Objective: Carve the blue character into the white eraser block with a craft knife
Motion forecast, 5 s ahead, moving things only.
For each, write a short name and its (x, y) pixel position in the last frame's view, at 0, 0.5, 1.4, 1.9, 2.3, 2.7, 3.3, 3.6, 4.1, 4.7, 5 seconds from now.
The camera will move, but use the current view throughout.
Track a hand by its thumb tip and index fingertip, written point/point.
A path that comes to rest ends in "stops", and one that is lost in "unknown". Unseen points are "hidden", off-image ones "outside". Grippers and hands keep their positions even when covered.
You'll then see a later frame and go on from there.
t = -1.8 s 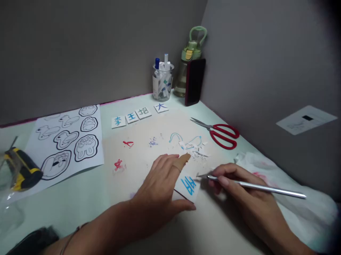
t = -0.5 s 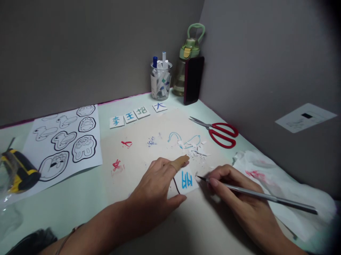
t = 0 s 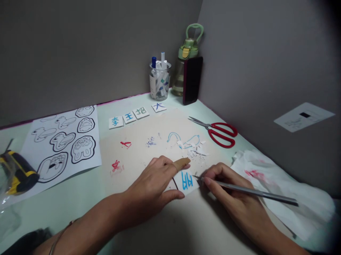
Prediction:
white eraser block with blue 丽 character: (186, 181) (186, 181) (186, 182) (186, 182) (186, 182) (186, 182) (184, 184) (184, 187) (183, 189) (184, 189) (185, 191)
silver craft knife: (244, 190) (243, 193) (244, 194) (245, 197) (247, 199) (248, 200) (249, 206) (249, 207) (247, 210) (249, 213) (250, 215)
left hand: (181, 193)/(191, 162) (182, 193)/(192, 163) (185, 193)/(192, 164) (186, 193)/(191, 165) (187, 195)/(190, 166) (186, 194)/(190, 165) (191, 203)/(187, 168) (193, 207)/(186, 169) (182, 199)/(188, 176) (181, 200)/(186, 177) (183, 202)/(184, 180)
right hand: (204, 176)/(207, 186) (203, 177)/(206, 187) (205, 177)/(207, 190) (205, 179)/(208, 192) (206, 182)/(210, 195) (207, 184)/(211, 197) (206, 187)/(210, 200) (206, 186)/(210, 200) (205, 187)/(209, 201) (205, 188)/(209, 203) (206, 189)/(209, 203)

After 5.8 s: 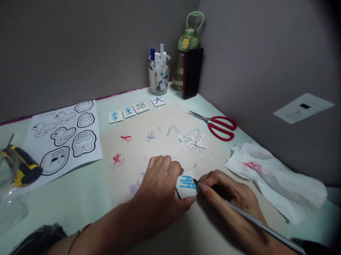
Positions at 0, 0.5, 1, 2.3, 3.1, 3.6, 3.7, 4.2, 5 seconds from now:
white eraser block with blue 丽 character: (186, 185) (186, 182) (185, 180) (181, 175) (182, 172) (185, 169) (186, 168) (192, 166) (193, 170)
silver craft knife: (248, 217) (255, 190) (229, 189) (219, 184) (216, 185) (220, 182) (222, 181) (230, 179) (235, 188)
left hand: (189, 193)/(181, 181) (182, 192)/(186, 154) (182, 191)/(189, 152) (185, 184)/(192, 155) (184, 184)/(186, 147) (183, 181)/(185, 150) (183, 182)/(185, 149) (183, 181)/(195, 158) (176, 181)/(195, 159)
right hand: (202, 183)/(204, 196) (219, 168)/(213, 181) (197, 179)/(197, 173) (187, 179)/(202, 178) (186, 180)/(201, 179) (189, 175)/(205, 178) (191, 174)/(207, 177) (198, 170)/(213, 173) (200, 174)/(215, 179)

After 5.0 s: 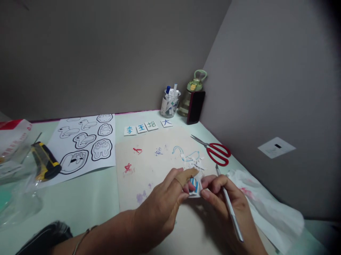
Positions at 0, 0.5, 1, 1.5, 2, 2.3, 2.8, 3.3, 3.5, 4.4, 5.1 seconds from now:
white eraser block with blue 丽 character: (194, 186) (189, 188) (179, 196) (175, 203) stops
silver craft knife: (229, 204) (225, 204) (218, 209) (212, 214) (267, 225) (291, 232) (212, 178) (203, 175) (205, 179) (203, 177) (201, 177)
white eraser block with purple 囍 character: hidden (257, 211) (257, 211) (257, 211) (245, 208) (257, 205) (188, 171) (184, 167) (180, 166) (176, 166) (153, 146)
left hand: (182, 191)/(200, 174) (183, 185)/(193, 171) (175, 166)/(175, 154) (178, 172)/(179, 161) (179, 177)/(181, 166) (183, 184)/(184, 166) (182, 168)/(174, 150) (178, 166)/(172, 149) (173, 162)/(168, 146) (170, 160)/(165, 145) (151, 140)/(146, 134)
right hand: (201, 189)/(213, 196) (198, 190)/(210, 198) (191, 197)/(203, 202) (193, 203)/(198, 207) (243, 219)/(247, 212) (254, 220)/(260, 206) (189, 175)/(196, 170) (183, 175)/(189, 169) (186, 174)/(191, 168) (187, 168)/(193, 172) (186, 169)/(189, 170)

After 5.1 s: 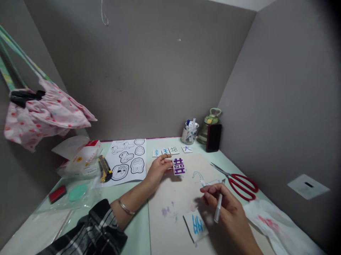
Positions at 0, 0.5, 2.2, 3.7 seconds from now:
silver craft knife: (220, 201) (221, 203) (222, 212) (247, 218)
white eraser block with purple 囍 character: (178, 166) (169, 163) hidden (153, 157)
left hand: (176, 162)/(172, 157) (168, 158)/(164, 149) unknown
right hand: (205, 191)/(209, 194) (206, 192)/(207, 196) (208, 202)/(206, 206) (232, 205)/(228, 201)

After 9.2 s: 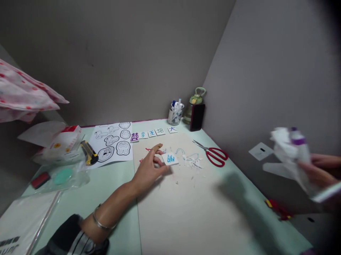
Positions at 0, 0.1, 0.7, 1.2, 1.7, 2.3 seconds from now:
white eraser block with blue 丽 character: (170, 159) (172, 162) (178, 174) stops
silver craft knife: hidden (288, 172) (220, 145) (202, 131) (194, 129) hidden
white tissue with red stains: hidden (254, 160) (211, 166) stops
white marker with purple band: hidden (257, 153) (201, 137) (191, 125) (187, 126) hidden
left hand: (167, 166)/(163, 145) (170, 170)/(166, 148) (172, 183)/(175, 158) stops

